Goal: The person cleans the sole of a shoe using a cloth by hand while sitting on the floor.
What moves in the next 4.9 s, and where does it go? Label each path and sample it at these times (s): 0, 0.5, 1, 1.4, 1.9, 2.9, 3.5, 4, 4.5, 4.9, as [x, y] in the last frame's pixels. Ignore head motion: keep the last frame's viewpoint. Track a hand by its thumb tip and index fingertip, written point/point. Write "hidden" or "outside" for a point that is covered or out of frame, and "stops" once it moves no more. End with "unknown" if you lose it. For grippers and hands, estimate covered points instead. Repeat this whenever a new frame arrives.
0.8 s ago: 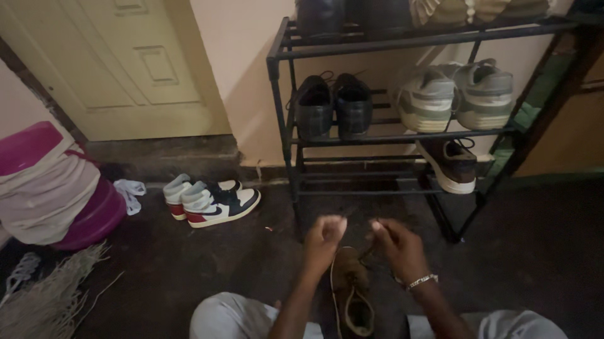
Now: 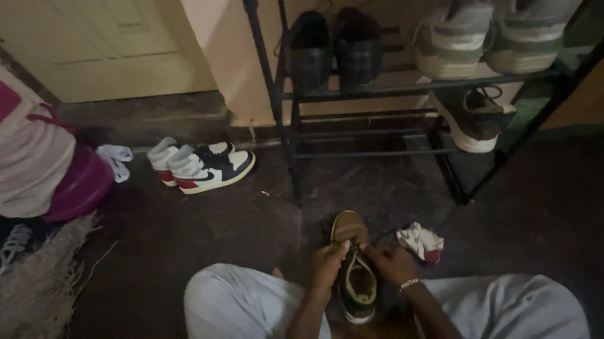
left hand: [345, 242]/[344, 259] [342, 242]/[343, 247] [335, 245]/[339, 254] [329, 242]/[335, 252] [340, 240]/[345, 244] [351, 240]/[347, 248] [313, 218]/[318, 231] [330, 225]/[322, 235] [353, 259]/[342, 258] [351, 253]/[341, 254]
right hand: [366, 250]/[377, 263] [350, 252]/[356, 249] [352, 260]/[358, 262] [362, 255]/[360, 258] [358, 249]/[354, 247] [361, 249]/[356, 235] [409, 225]/[398, 240] [418, 232]/[408, 246] [366, 264]/[399, 219] [368, 261]/[371, 251]

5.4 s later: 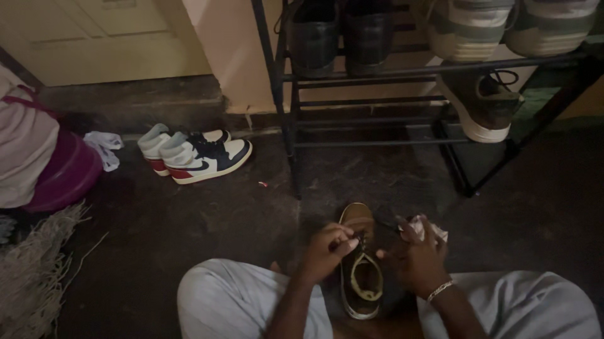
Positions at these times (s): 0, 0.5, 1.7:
left hand: [354, 242]/[346, 245] [348, 232]/[362, 235] [363, 251]/[353, 247]
right hand: [385, 262]/[396, 263] [381, 225]/[368, 239] [372, 245]/[372, 243]

